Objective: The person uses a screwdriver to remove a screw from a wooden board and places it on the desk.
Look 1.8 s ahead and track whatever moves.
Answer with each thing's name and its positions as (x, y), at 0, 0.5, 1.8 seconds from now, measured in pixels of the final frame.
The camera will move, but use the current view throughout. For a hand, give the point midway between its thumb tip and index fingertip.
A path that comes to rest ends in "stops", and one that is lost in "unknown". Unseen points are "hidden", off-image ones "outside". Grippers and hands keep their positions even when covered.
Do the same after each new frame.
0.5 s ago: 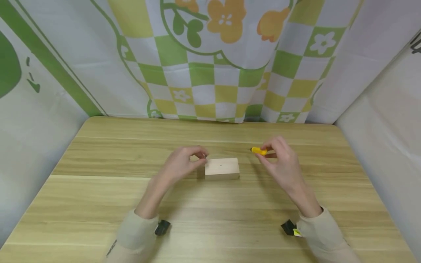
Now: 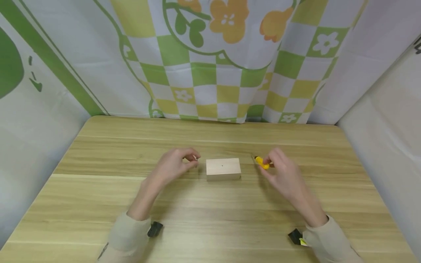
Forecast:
yellow-handled screwdriver: (261, 162) (259, 169) (258, 176)
small metal screw: (196, 159) (194, 168) (190, 176)
left hand: (194, 160) (189, 168) (187, 174)
right hand: (257, 166) (251, 174) (249, 188)

